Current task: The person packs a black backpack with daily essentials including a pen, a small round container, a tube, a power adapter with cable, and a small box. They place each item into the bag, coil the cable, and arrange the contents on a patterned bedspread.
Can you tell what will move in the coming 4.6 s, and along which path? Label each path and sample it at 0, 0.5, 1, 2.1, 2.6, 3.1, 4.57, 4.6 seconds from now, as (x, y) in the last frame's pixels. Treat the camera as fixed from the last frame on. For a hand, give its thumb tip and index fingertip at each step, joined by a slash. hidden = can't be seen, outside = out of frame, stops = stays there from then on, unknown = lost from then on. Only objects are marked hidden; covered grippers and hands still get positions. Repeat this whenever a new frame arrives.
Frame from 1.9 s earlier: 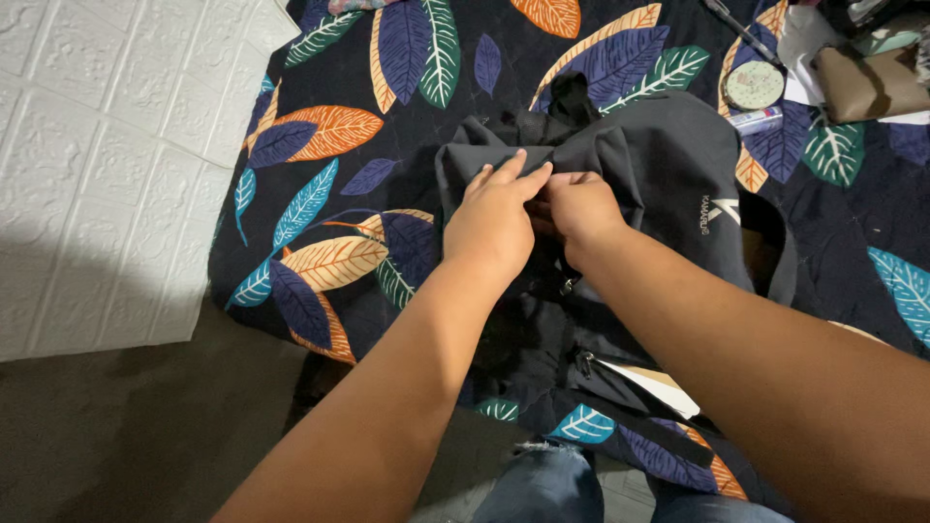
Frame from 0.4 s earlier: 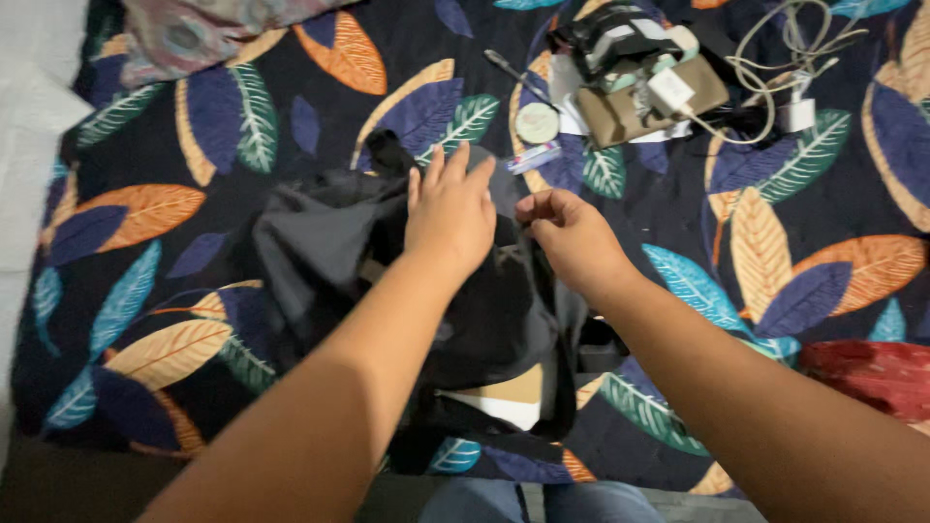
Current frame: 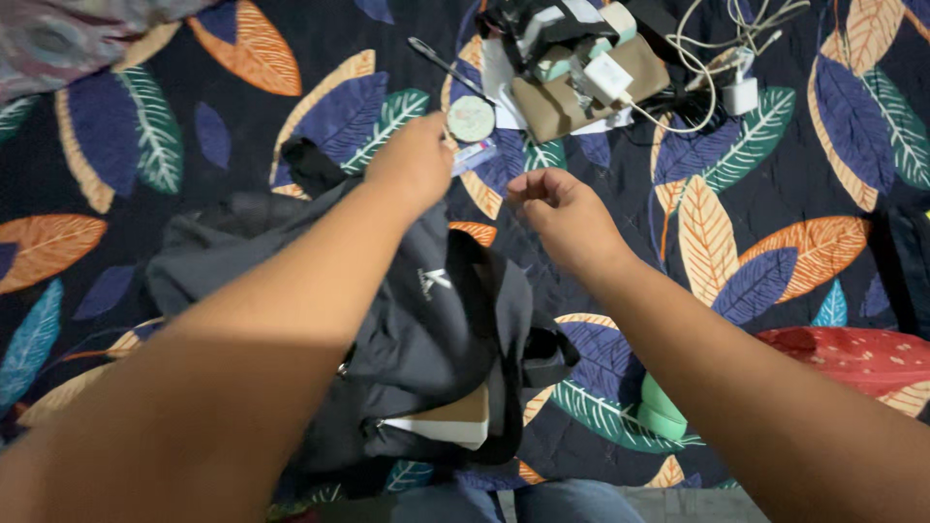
black backpack: (371, 331) (371, 331) (371, 331) (371, 331) (371, 331) (343, 320) (384, 310) (385, 310)
pen with yellow label: hidden (420, 164) (433, 155) (465, 180) (381, 231) (317, 303) hidden hidden
left hand: (440, 154)/(441, 139) (406, 190)/(402, 182) (419, 197)/(411, 182) (463, 253)/(464, 228) (350, 352)/(359, 323) (252, 366)/(239, 297) (220, 360)/(157, 283) (221, 360)/(158, 284)
right hand: (524, 205)/(510, 188) (536, 205)/(519, 190) (529, 214)/(516, 201) (464, 222)/(448, 210) (398, 282)/(379, 259) (363, 343)/(350, 317) (271, 320)/(281, 302) (272, 321)/(279, 303)

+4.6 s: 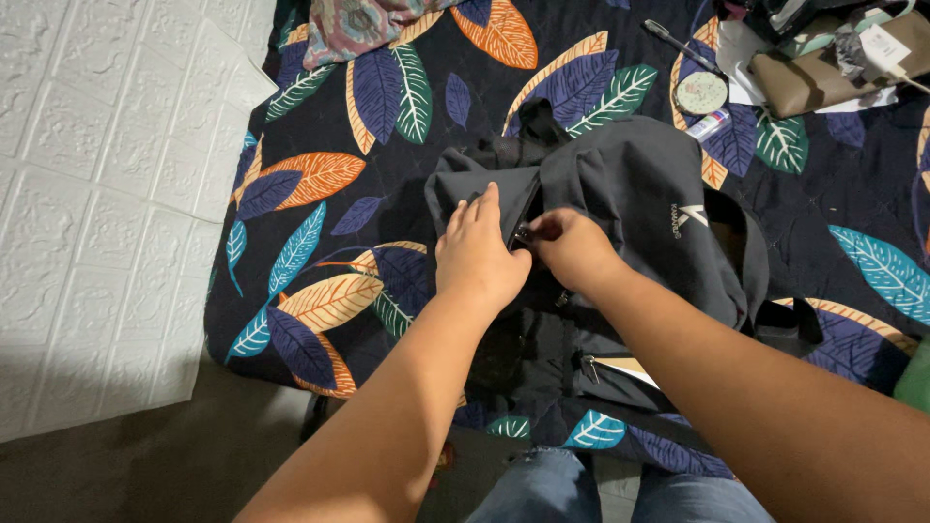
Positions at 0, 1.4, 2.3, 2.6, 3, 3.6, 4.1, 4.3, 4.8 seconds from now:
black backpack: (603, 261) (596, 284) stops
clear pen with black cap: (683, 48) (683, 48) (683, 48) (673, 53) (688, 59) (730, 66) (790, 76) (776, 96) (716, 152)
left hand: (517, 252)/(486, 184) (657, 155)/(659, 103) (677, 101)/(682, 88) (671, 99)/(673, 77) (668, 100)/(672, 69) (721, 77)/(763, 38) (760, 104)/(761, 83) (754, 118)/(736, 113) (704, 170)/(689, 163)
right hand: (531, 241)/(533, 230) (730, 201)/(712, 181) (739, 180)/(747, 120) (746, 181)/(746, 133) (741, 180)/(742, 134) (747, 125)/(798, 59) (802, 83)/(793, 84) (791, 86)/(780, 103) (765, 122)/(750, 136)

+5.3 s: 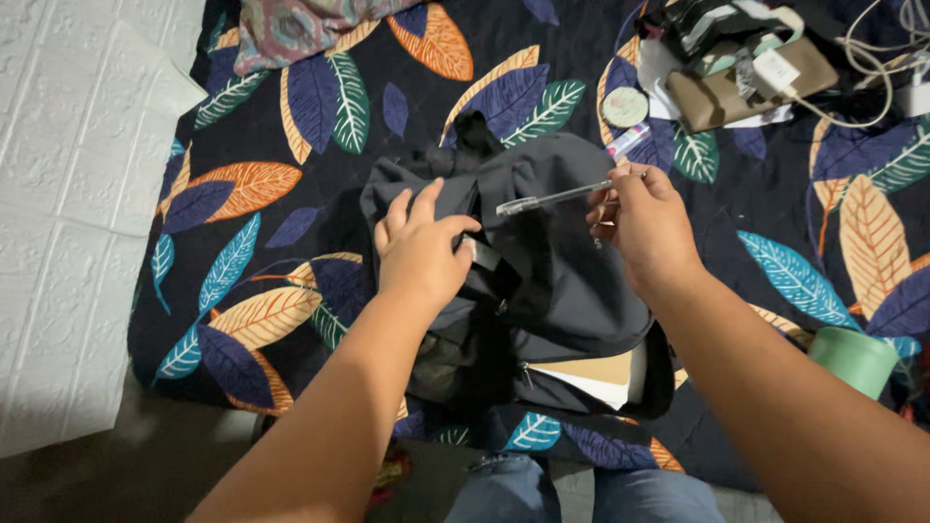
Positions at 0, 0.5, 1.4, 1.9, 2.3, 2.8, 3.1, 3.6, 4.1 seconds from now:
clear pen with black cap: (555, 196) (474, 227) hidden hidden hidden hidden hidden hidden hidden
left hand: (468, 249)/(476, 226) (428, 244)/(428, 208) (445, 254)/(445, 214) (511, 232)/(516, 189) (600, 197)/(614, 160) (619, 149)/(627, 123) (623, 138)/(621, 113) (618, 132)/(632, 97) (602, 125)/(622, 98)
right hand: (617, 173)/(614, 178) (515, 227)/(507, 224) (457, 265)/(447, 248) (566, 240)/(547, 222) (679, 234)/(660, 215) (711, 209)/(694, 198) (713, 198)/(697, 184) (716, 188)/(700, 177) (695, 190)/(696, 168)

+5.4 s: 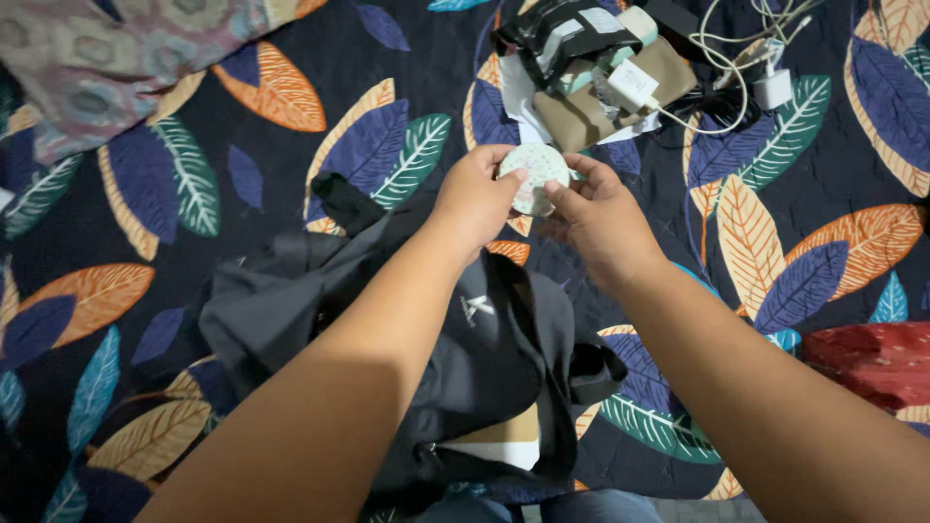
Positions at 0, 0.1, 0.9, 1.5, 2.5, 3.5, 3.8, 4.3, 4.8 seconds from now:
black backpack: (414, 356) (414, 356) (422, 334) (418, 330) (412, 328) (399, 333) stops
small round pale green container: (533, 179) (528, 192) (427, 293) (359, 323) hidden hidden hidden hidden hidden
left hand: (525, 172)/(526, 153) (520, 184)/(515, 161) (336, 344)/(348, 316) (290, 358)/(286, 299) (288, 360)/(279, 303) (395, 290)/(391, 247) (475, 236)/(476, 198) (521, 197)/(528, 165) (494, 207)/(502, 182)
right hand: (549, 182)/(558, 158) (538, 192)/(542, 167) (429, 297)/(436, 267) (370, 325)/(371, 296) (324, 353)/(314, 334) (468, 297)/(449, 286) (534, 272)/(515, 262) (608, 246)/(591, 230) (614, 246)/(596, 234)

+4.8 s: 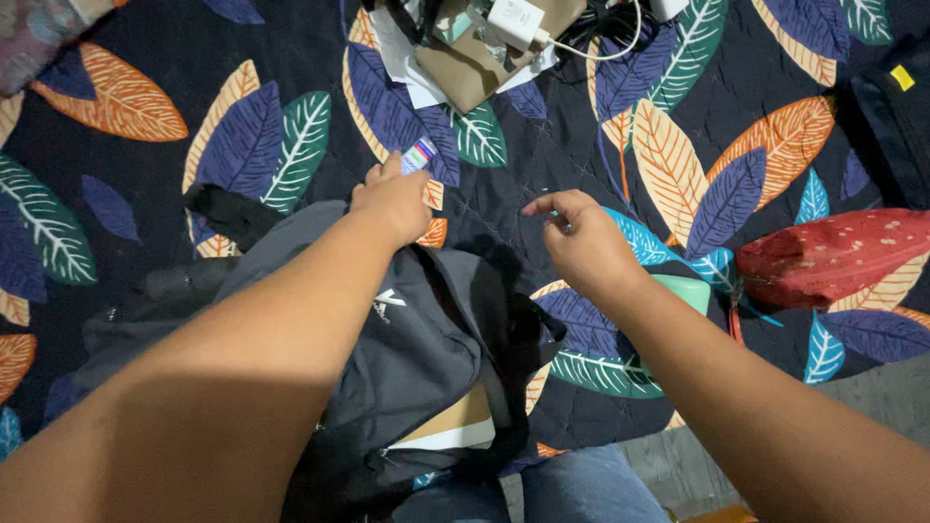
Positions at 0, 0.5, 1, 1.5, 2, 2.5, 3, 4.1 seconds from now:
black backpack: (341, 356) (341, 356) (341, 356) (341, 356) (341, 387) (338, 376) (345, 361) (350, 343)
small tube with blue cap: (416, 157) (421, 146) (449, 181) (484, 174) (311, 343) (266, 380) hidden hidden
left hand: (422, 205)/(427, 175) (432, 208)/(432, 176) (481, 200)/(469, 170) (420, 236)/(428, 225) (222, 402)/(226, 380) (211, 397)/(206, 360) (219, 397)/(219, 359) (339, 452)/(329, 419)
right hand: (551, 229)/(532, 219) (535, 226)/(521, 211) (473, 231)/(490, 195) (536, 174)/(540, 173) (358, 315)/(351, 311) (281, 385)/(280, 369) (296, 419)/(272, 403) (372, 408)/(388, 412)

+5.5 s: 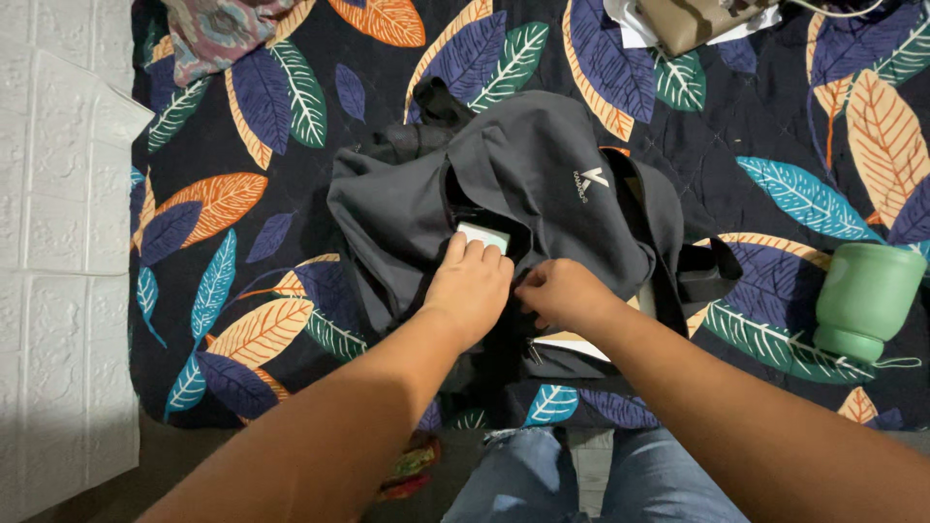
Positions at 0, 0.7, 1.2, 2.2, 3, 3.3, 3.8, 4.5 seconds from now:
left hand: (495, 284)/(495, 269) (529, 260)/(505, 255) (516, 264)/(500, 243) (518, 238)/(508, 219) (509, 236)/(500, 215) (515, 234)/(501, 211) (508, 224)/(503, 196) (554, 270)/(504, 244)
right hand: (519, 293)/(525, 296) (507, 273)/(537, 280) (517, 286)/(537, 291) (506, 257)/(541, 260) (529, 231)/(545, 253) (533, 230)/(547, 249) (530, 239)/(543, 236) (513, 231)/(512, 221)

